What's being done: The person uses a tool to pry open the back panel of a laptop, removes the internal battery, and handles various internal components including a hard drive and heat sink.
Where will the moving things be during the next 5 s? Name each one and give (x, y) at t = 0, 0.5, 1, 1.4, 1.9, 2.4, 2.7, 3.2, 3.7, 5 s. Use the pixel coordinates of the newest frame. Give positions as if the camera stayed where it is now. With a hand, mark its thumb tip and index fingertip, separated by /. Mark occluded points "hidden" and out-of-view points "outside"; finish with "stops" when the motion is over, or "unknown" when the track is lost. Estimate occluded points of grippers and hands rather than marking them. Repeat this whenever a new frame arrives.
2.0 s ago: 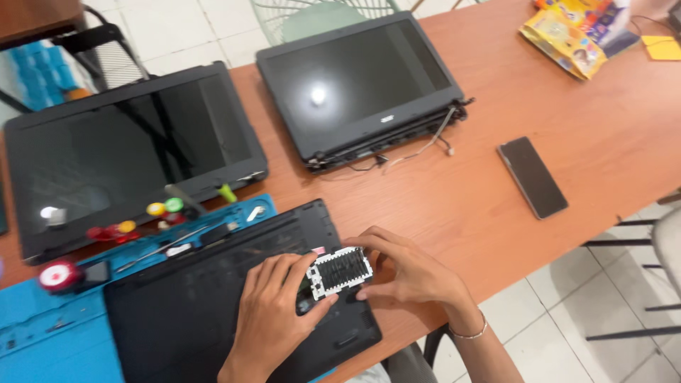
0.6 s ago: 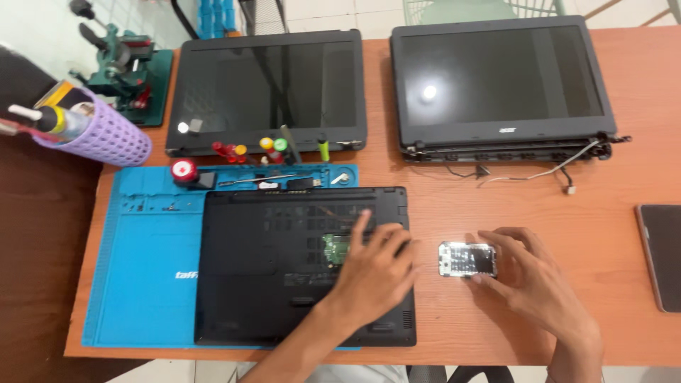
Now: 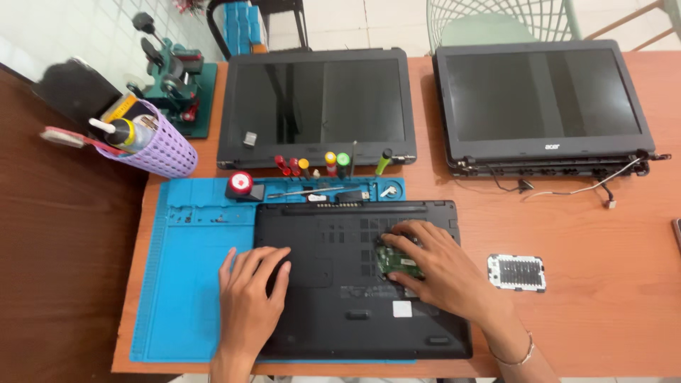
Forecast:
metal pry tool: (305, 191) (305, 191) (331, 189) (335, 185) (346, 248) (345, 295) (371, 294) (366, 296) (356, 300) (355, 302)
left hand: (286, 266)/(286, 251) (293, 201)/(299, 199) (298, 199)/(301, 202) (297, 191)/(301, 185) (307, 256)/(314, 245) (335, 303)/(339, 287) (322, 297)/(316, 281) (288, 283)/(287, 278) (286, 281)/(285, 277) (318, 293)/(309, 271)
right hand: (393, 277)/(386, 237) (374, 264)/(377, 216) (373, 264)/(376, 216) (374, 261)/(378, 216) (383, 243)/(381, 213) (373, 317)/(367, 293) (400, 307)/(396, 294) (400, 315)/(396, 299) (385, 324)/(380, 303) (372, 314)/(369, 300)

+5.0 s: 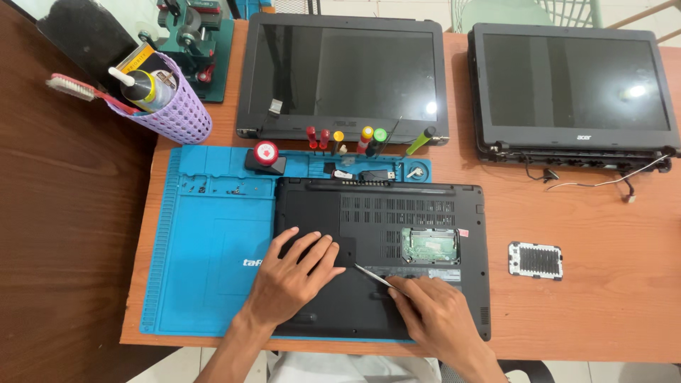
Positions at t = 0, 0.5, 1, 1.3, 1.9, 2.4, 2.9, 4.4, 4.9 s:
metal pry tool: (383, 281) (389, 277) (399, 237) (361, 175) (336, 166) (339, 166) stops
black L-shaped drive cover: (315, 227) (311, 225) (277, 213) (269, 216) (271, 221) (274, 221) (277, 219) (549, 258) (609, 260)
left hand: (340, 270)/(334, 247) (330, 262)/(328, 245) (251, 232)/(248, 230) (242, 235)/(237, 235) (247, 244)/(243, 239) (250, 244)/(246, 241) (254, 243)/(251, 240) (529, 265)/(527, 242) (605, 298)/(591, 264)
right hand: (394, 293)/(392, 280) (404, 289)/(404, 280) (425, 256)/(422, 245) (385, 191)/(381, 179) (373, 178)/(358, 160) (371, 176)/(365, 168) (373, 179)/(361, 161) (577, 275)/(576, 251) (626, 280)/(640, 255)

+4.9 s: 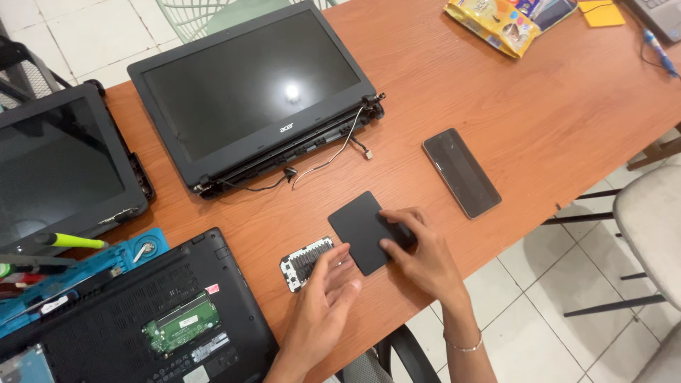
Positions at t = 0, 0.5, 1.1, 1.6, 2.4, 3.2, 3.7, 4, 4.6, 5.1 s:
black L-shaped drive cover: (367, 231) (360, 231) (357, 231) (354, 236) (355, 241) stops
left hand: (357, 281)/(348, 248) (320, 289)/(302, 249) (312, 281)/(298, 248) (299, 291)/(288, 259) outside outside outside outside outside outside
right hand: (382, 243)/(383, 214) (366, 253)/(377, 213) (366, 252)/(376, 216) (367, 252)/(378, 217) (189, 370)/(172, 335) outside/(102, 365) outside/(106, 362) outside/(94, 373) outside outside

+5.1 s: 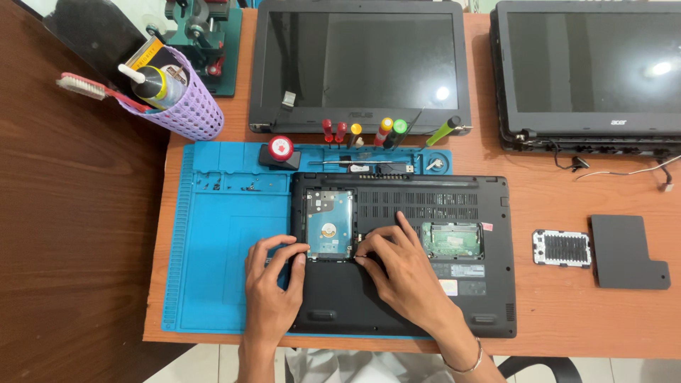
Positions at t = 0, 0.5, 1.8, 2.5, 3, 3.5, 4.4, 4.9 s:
left hand: (301, 257)/(304, 249) (302, 257)/(304, 248) (306, 261)/(282, 238) (313, 253)/(284, 242) (434, 345)/(429, 251) (422, 338)/(435, 249) (431, 341)/(439, 253) (435, 341)/(442, 252)
right hand: (362, 264)/(363, 256) (359, 266)/(359, 253) (489, 257)/(523, 235) (478, 250)/(512, 255) (456, 347)/(454, 249) (463, 347)/(458, 251) (475, 244)/(516, 228) (477, 243)/(517, 222)

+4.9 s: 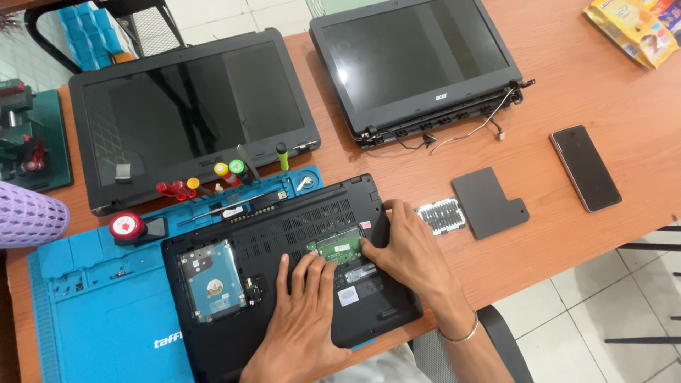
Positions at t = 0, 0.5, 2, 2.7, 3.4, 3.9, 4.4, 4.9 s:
left hand: (353, 350)/(332, 262) (332, 235)/(313, 184) (380, 331)/(358, 248) (380, 288)/(353, 244) (184, 322)/(172, 330) (181, 324)/(164, 326) outside/(198, 322) outside/(204, 336)
right hand: (361, 242)/(389, 210) (364, 246)/(387, 199) (416, 262)/(406, 225) (386, 265)/(392, 235) (368, 249)/(398, 235) (340, 280)/(365, 233) outside/(227, 331) outside/(221, 332)

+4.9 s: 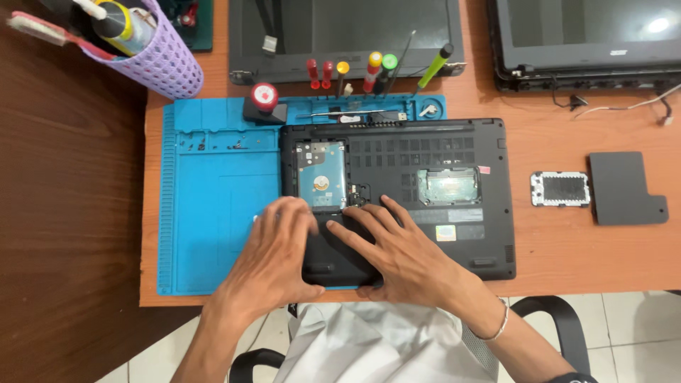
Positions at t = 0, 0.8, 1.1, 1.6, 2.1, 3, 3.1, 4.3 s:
metal pry tool: (345, 113) (345, 113) (345, 113) (345, 113) (345, 113) (345, 113) (366, 111) (359, 105)
left hand: (318, 292)/(312, 221) (306, 251)/(278, 228) (310, 244)/(276, 217) (309, 233)/(274, 208) (309, 185)/(289, 163) (316, 122)/(320, 122) (315, 122)/(320, 122) (320, 116)/(323, 109)
right hand: (362, 299)/(333, 222) (492, 252)/(517, 230) (483, 226)/(513, 199) (498, 206)/(513, 187) (494, 200)/(514, 191) (452, 194)/(472, 147) (445, 209)/(462, 160) (414, 264)/(421, 208)

